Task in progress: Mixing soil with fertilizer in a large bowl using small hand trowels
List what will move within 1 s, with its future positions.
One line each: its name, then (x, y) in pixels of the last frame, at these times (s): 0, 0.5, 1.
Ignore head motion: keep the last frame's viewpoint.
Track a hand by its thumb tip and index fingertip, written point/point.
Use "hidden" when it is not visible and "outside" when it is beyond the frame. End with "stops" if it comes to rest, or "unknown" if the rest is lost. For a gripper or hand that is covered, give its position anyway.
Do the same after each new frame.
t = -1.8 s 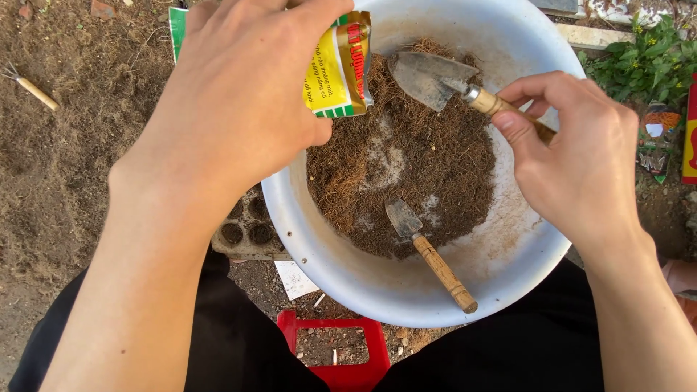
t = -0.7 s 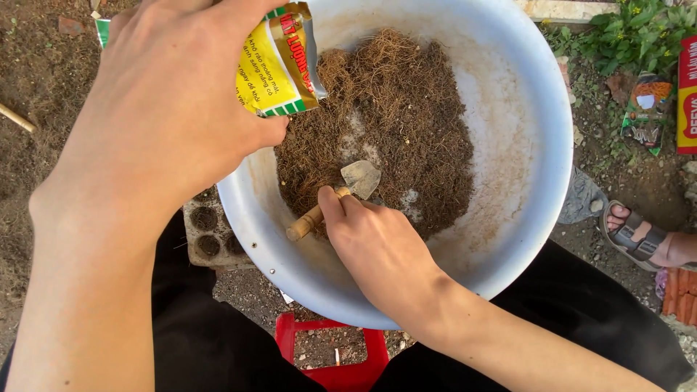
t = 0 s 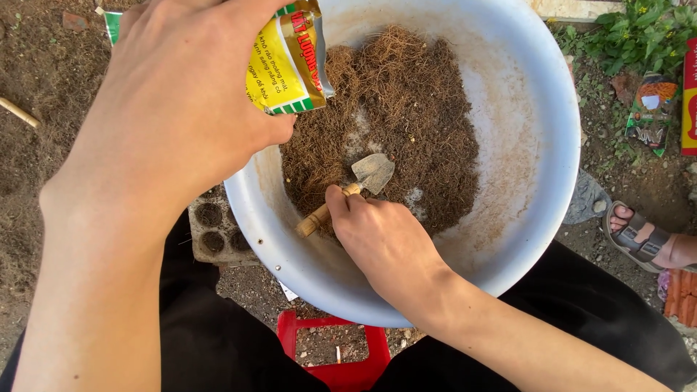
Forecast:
wide-blade hand trowel with pale wooden handle: (350, 191) (355, 186) (385, 131)
left hand: (277, 134)/(285, 11) (276, 131)/(289, 9) (279, 131)/outside
right hand: (378, 228)/(346, 204) (373, 218)/(350, 201) (434, 181)/(368, 156)

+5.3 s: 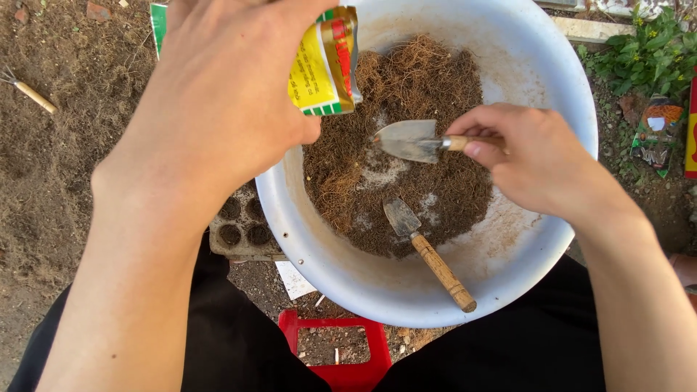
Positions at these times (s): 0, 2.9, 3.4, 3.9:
yellow and green fertilizer packet: (311, 62) (330, 43) (339, 56) (347, 69)
wide-blade hand trowel with pale wooden handle: (444, 143) (469, 144) (459, 152) (502, 115)
left hand: (301, 131)/outside (349, 92)/outside unknown
right hand: (471, 147)/(448, 141) (523, 157)/(473, 134) (499, 150)/(463, 141) (534, 115)/(510, 103)

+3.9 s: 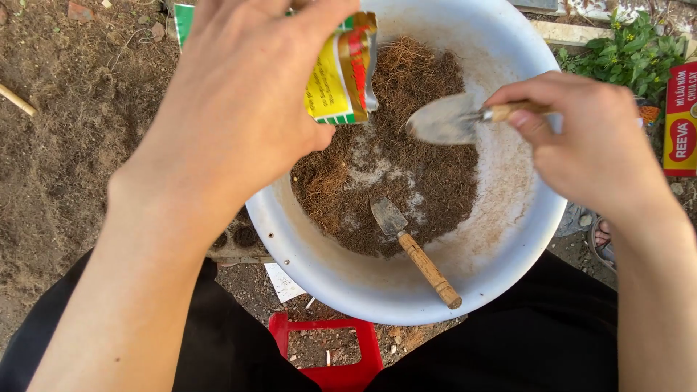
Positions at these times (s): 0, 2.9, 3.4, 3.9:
yellow and green fertilizer packet: (327, 68) hidden hidden (321, 44)
wide-blade hand trowel with pale wooden handle: (482, 114) (460, 158) (442, 169) (460, 153)
right hand: (513, 114)/(490, 102) (501, 165)/(455, 144) (477, 163)/(435, 159) (489, 141)/(456, 144)

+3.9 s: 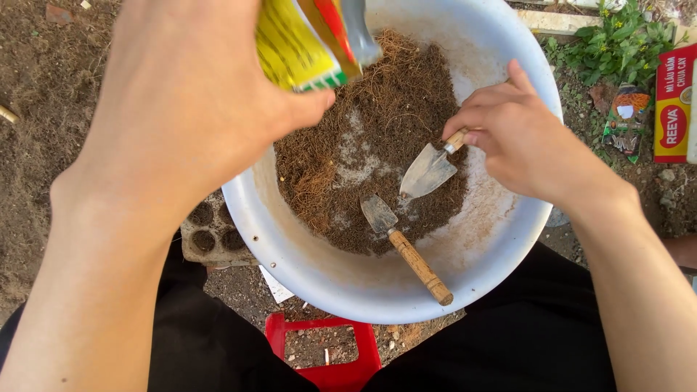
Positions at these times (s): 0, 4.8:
wide-blade hand trowel with pale wooden handle: (449, 148) (426, 195)
right hand: (477, 135)/(444, 140) (433, 200)/(440, 215)

